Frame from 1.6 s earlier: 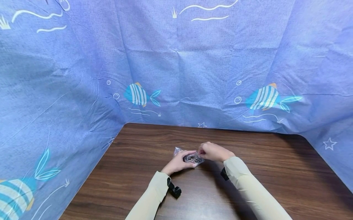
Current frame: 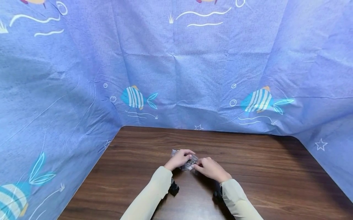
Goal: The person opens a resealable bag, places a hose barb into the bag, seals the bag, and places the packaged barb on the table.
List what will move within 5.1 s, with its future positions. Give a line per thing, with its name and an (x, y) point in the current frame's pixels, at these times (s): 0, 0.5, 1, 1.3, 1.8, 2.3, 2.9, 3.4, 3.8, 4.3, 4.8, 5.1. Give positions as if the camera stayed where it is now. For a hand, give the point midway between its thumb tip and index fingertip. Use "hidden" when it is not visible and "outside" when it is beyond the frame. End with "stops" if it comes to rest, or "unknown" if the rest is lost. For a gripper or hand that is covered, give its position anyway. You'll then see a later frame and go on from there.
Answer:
clear resealable bag with metal parts: (189, 163) (189, 163) (188, 164) (187, 167) (189, 166) (192, 162) (198, 151) stops
left hand: (194, 156) (194, 157) (194, 155) (192, 153) (192, 150) (191, 146) (189, 143) (190, 143) (190, 143) (190, 144) (193, 144) (193, 144)
right hand: (195, 170) (195, 171) (195, 168) (200, 165) (204, 164) (207, 156) (211, 143) (210, 143) (210, 144) (210, 145) (207, 146) (207, 146)

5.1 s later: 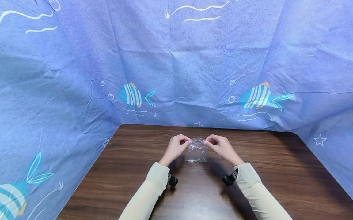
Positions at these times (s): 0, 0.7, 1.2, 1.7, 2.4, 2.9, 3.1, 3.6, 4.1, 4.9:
clear resealable bag with metal parts: (196, 151) (197, 151) (197, 152) (197, 152) (197, 153) (196, 152) (196, 153) (198, 153) (204, 165) (203, 160)
left hand: (192, 142) (194, 143) (193, 144) (194, 144) (195, 145) (193, 144) (193, 143) (193, 144) (198, 154) (195, 145)
right hand: (205, 144) (203, 146) (203, 145) (201, 145) (200, 146) (204, 146) (205, 146) (209, 145) (215, 155) (212, 146)

